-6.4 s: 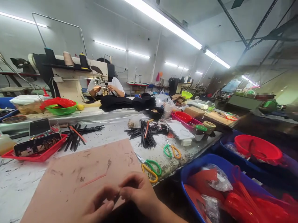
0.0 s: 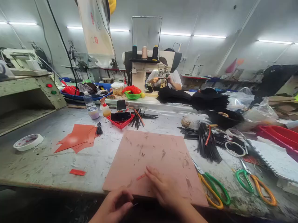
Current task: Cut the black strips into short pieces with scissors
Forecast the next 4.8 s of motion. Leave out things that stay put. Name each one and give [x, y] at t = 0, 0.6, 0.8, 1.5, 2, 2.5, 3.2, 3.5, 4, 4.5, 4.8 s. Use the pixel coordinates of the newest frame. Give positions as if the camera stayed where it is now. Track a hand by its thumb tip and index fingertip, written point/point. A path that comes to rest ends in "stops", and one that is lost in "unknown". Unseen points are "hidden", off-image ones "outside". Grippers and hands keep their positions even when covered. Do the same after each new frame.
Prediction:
yellow and green handled scissors: [209, 184] [209, 184] [209, 184] [209, 184] [209, 184] [209, 184] [209, 184] [215, 184] [210, 184] [166, 178] [170, 163]
bunch of long black strips: hidden hidden hidden hidden [114, 188] [111, 216] [121, 216] [132, 204] [147, 186] [154, 188] [152, 181]
narrow orange template strip: [144, 175] [146, 174] [148, 175] [151, 172] stops
left hand: [133, 203]/[130, 204] [131, 192]/[142, 182] [135, 201]/[145, 180] [143, 197]/[151, 180] [117, 194]/[117, 197] [114, 222]/outside [125, 218]/outside [139, 206]/[131, 212] [152, 190]/[146, 196] [155, 191]/[157, 195] [141, 191]/[139, 201]
right hand: [152, 187]/[144, 174] [156, 180]/[157, 178] [154, 173]/[155, 171] [158, 172]/[160, 172] [216, 195]/[209, 179] [210, 188]/[206, 172] [212, 188]/[209, 173] [222, 193]/[219, 172] [208, 189]/[207, 172] [157, 182]/[159, 164] [163, 167]/[165, 153]

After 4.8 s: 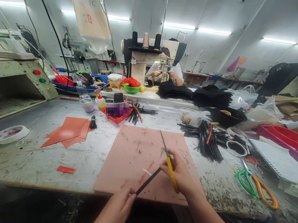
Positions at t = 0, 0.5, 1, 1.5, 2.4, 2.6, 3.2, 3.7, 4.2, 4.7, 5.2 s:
yellow and green handled scissors: [169, 162] [171, 158] [184, 193] [170, 209] [162, 210] [162, 209] [162, 210] [145, 200] [141, 181] [158, 163] [181, 179]
bunch of long black strips: [148, 181] [146, 177] [147, 176] [148, 175] [149, 175] [149, 175] [149, 175] [134, 168] [133, 190] [143, 183] [145, 177]
left hand: [135, 192]/[133, 203] [138, 187]/[133, 199] [140, 186]/[136, 199] [141, 186]/[137, 197] [141, 188]/[138, 199] [141, 188]/[137, 199] [139, 190]/[138, 200] [125, 178]/[124, 187] [129, 190]/[130, 200] [130, 194]/[128, 204] [137, 189]/[132, 200]
right hand: [161, 166]/[163, 151] [164, 161]/[165, 148] [180, 205]/[174, 187] [169, 222]/[163, 216] outside [159, 222]/[158, 222] [160, 221]/[156, 221] [139, 210]/[137, 210] [132, 197]/[136, 177] [159, 165]/[153, 154] [179, 183]/[173, 173]

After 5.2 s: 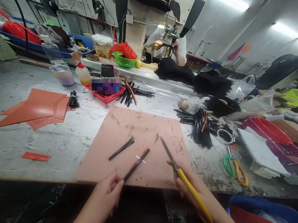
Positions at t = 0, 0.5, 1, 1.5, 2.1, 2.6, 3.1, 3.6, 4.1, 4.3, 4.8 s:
yellow and green handled scissors: [179, 172] [160, 200] [154, 200] [146, 191] [157, 153] [173, 153] [157, 202] [153, 199] [145, 183] [145, 173] [153, 146]
bunch of long black strips: [136, 165] [138, 165] [138, 165] [127, 159] [135, 173] [138, 164] [139, 164] [138, 164] [118, 173] [133, 184] [137, 167]
left hand: [126, 178]/[121, 189] [128, 179]/[121, 189] [130, 179]/[122, 188] [116, 174]/[112, 183] [122, 183]/[120, 193] [127, 178]/[121, 189] [127, 180]/[122, 190] [129, 179]/[122, 190] [116, 175]/[114, 185] [129, 186]/[125, 197] [126, 182]/[122, 191]
right hand: [175, 175]/[166, 161] [158, 214]/[151, 205] [149, 211]/[145, 205] [139, 205]/[136, 199] [148, 160]/[144, 148] [165, 155]/[164, 146] [153, 215]/[150, 211] [147, 209]/[146, 208] [136, 196]/[135, 186] [137, 186]/[132, 168] [156, 149]/[150, 139]

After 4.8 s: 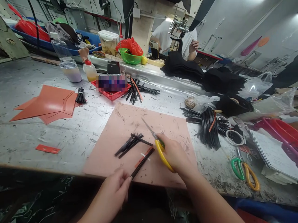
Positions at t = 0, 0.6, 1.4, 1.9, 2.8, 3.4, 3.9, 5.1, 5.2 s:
yellow and green handled scissors: [158, 144] [169, 202] [160, 196] [151, 173] [182, 156] [162, 198] [159, 197] [173, 143] [179, 155]
bunch of long black strips: [142, 164] [144, 160] [143, 160] [132, 176] [144, 160] stops
left hand: [131, 177]/[127, 186] [136, 173]/[131, 182] [133, 172]/[129, 181] [129, 175]/[126, 185] [135, 171]/[130, 182] [136, 173]/[131, 183] [134, 172]/[130, 182] stops
right hand: [161, 147]/[155, 137] [166, 216]/[161, 208] [154, 204]/[153, 204] [140, 190]/[137, 171] [175, 157]/[172, 150] [157, 208]/[155, 207] [152, 205]/[150, 203] [166, 145]/[166, 136] [171, 157]/[168, 149]

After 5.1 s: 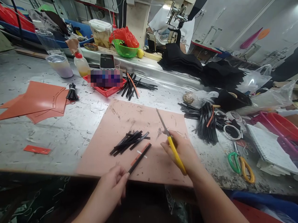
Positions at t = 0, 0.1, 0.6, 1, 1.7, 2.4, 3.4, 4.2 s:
yellow and green handled scissors: [170, 140] [176, 152] [160, 200] [156, 196] [145, 183] [152, 142] [156, 195] [146, 172]
bunch of long black strips: [140, 159] [140, 159] [141, 158] [141, 159] [118, 164] [139, 161] [141, 159] [121, 166]
left hand: [132, 171]/[125, 181] [131, 170]/[125, 180] [131, 172]/[126, 182] [130, 172]/[126, 183] [117, 165]/[114, 175] [127, 175]/[124, 184] [131, 172]/[126, 182] [119, 166]/[119, 174]
right hand: [162, 143]/[162, 133] [167, 155]/[165, 146] [154, 210]/[152, 205] [150, 206]/[148, 201] [136, 193]/[138, 189] [152, 142]/[148, 135] [150, 206]/[149, 202] [135, 190]/[133, 171]

